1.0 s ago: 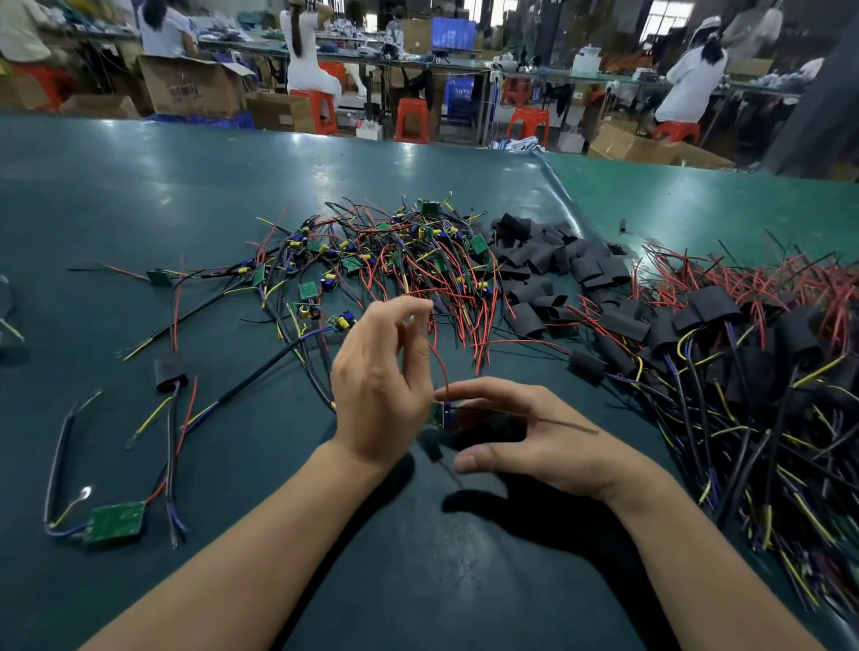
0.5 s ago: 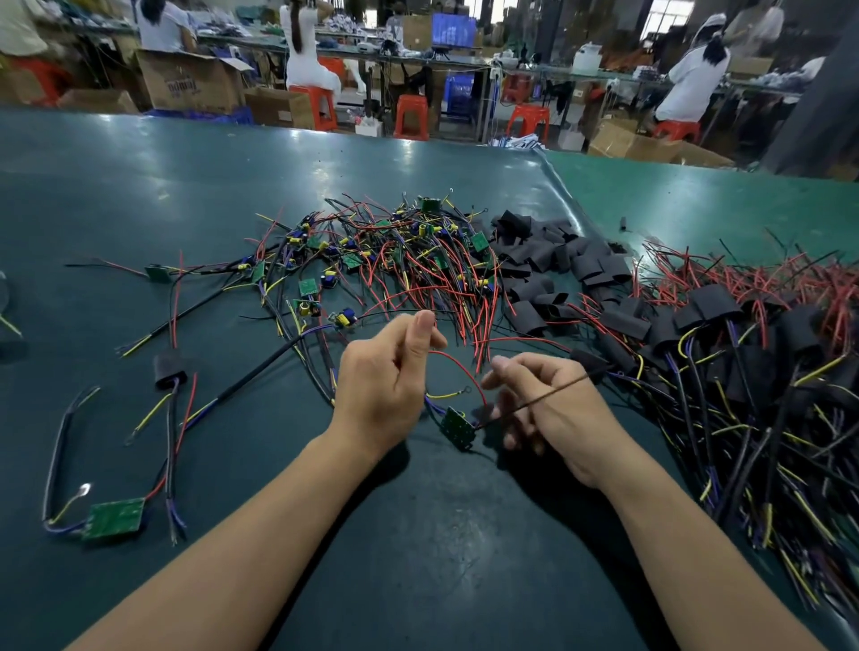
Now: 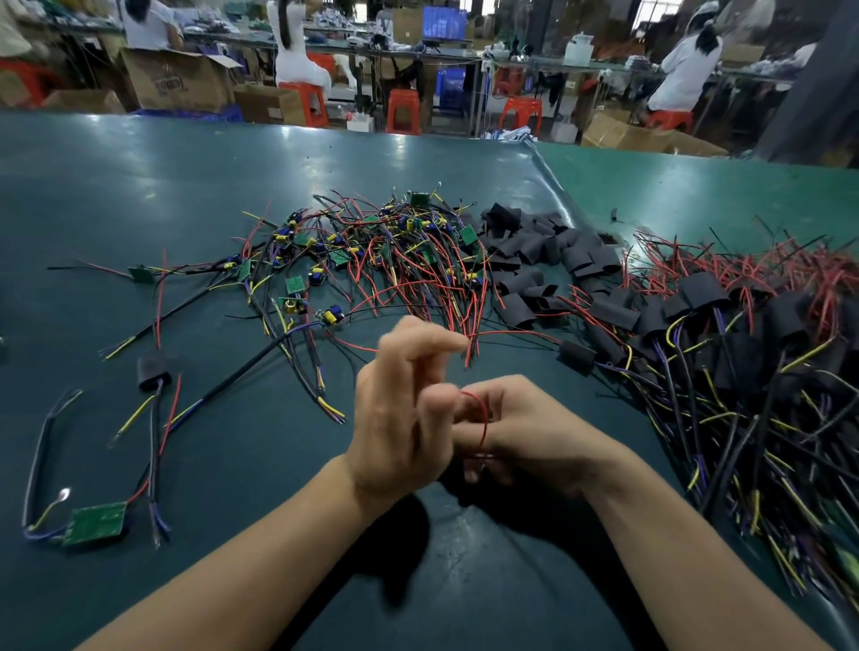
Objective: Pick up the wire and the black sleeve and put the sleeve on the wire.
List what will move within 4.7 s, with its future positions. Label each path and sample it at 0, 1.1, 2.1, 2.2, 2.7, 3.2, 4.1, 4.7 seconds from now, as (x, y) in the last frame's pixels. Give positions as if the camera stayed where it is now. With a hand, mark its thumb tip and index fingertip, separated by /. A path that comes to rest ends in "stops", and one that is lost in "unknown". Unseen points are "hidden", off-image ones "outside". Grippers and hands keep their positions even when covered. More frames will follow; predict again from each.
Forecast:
wire assembly with small green circuit board: (475, 432) (620, 333) (552, 343) (551, 344) (543, 352) (466, 365) (456, 365) (456, 369)
black sleeve: (515, 310) hidden (371, 358) (372, 356) (378, 358) (420, 371) (417, 376) (419, 384)
left hand: (437, 363)/(458, 340) (498, 305)/(500, 298) (399, 375)/(390, 321) (400, 372)/(390, 315) (409, 373)/(395, 311) (442, 382)/(434, 336) (451, 387)/(439, 343) (451, 395)/(446, 343)
right hand: (430, 440)/(441, 443) (574, 316)/(594, 310) (517, 347)/(527, 315) (515, 348)/(523, 316) (505, 362)/(514, 331) (472, 358)/(474, 344) (455, 379)/(459, 359) (453, 378)/(458, 357)

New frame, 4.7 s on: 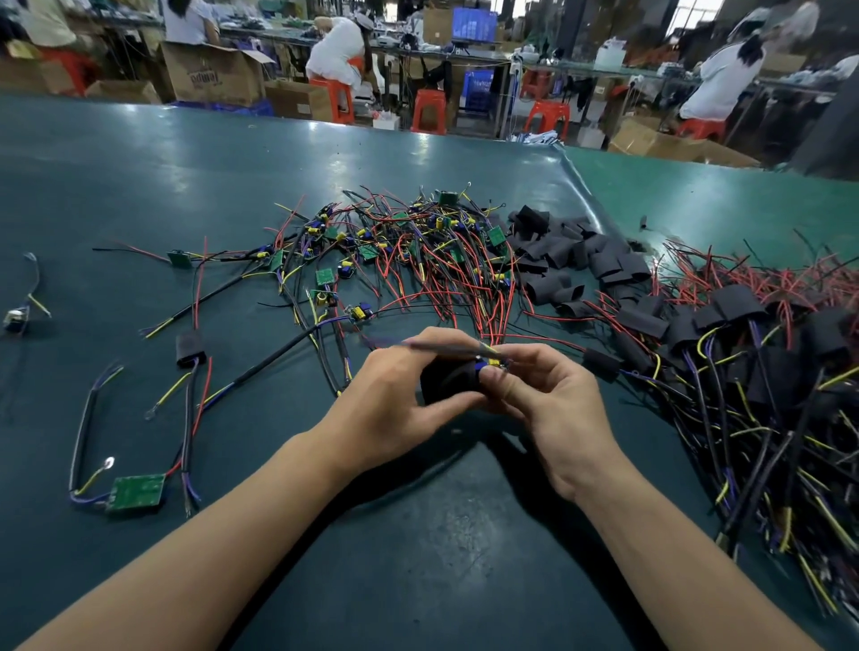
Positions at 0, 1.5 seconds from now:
wire assembly with small green circuit board: (486, 366) (605, 299)
black sleeve: (451, 378) (591, 292)
left hand: (479, 393)/(477, 340) (445, 342)/(428, 307)
right hand: (483, 375)/(487, 355) (600, 310)/(613, 303)

